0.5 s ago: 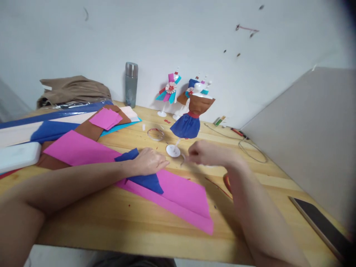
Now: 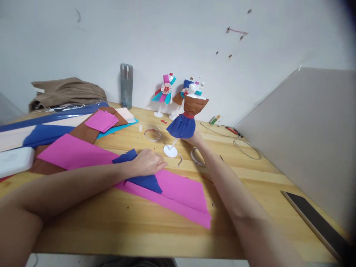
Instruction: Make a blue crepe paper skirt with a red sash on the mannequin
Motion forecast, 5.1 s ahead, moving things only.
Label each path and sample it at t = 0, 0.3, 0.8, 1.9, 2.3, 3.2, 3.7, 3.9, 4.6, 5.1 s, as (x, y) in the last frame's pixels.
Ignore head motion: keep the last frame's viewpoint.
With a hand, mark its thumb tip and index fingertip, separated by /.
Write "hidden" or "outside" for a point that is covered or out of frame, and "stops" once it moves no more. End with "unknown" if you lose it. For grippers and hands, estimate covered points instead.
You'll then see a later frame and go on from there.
mannequin with brown top, red sash and blue skirt: (186, 122) (186, 122) (186, 122) (186, 121) (186, 121) (174, 119) (184, 112) (190, 110) (188, 117) (188, 118)
small red flower decoration: hidden hidden (198, 132) (184, 131) hidden hidden hidden (157, 147) stops
left hand: (164, 162)/(155, 167) (164, 163)/(155, 169) (171, 142)/(170, 146) (172, 136)/(168, 141) (167, 138)/(167, 144) (162, 128)/(156, 134) (160, 130)/(159, 139) (154, 131)/(156, 140) (133, 127)/(131, 128) (130, 162)/(136, 158)
right hand: (179, 133)/(181, 130) (182, 135)/(183, 136) (196, 137)/(198, 131) (185, 131)/(182, 129) (189, 136)/(190, 135) (158, 144)/(165, 148) (165, 136)/(169, 140) (169, 133)/(174, 138) (172, 142)/(172, 142) (170, 144)/(170, 144)

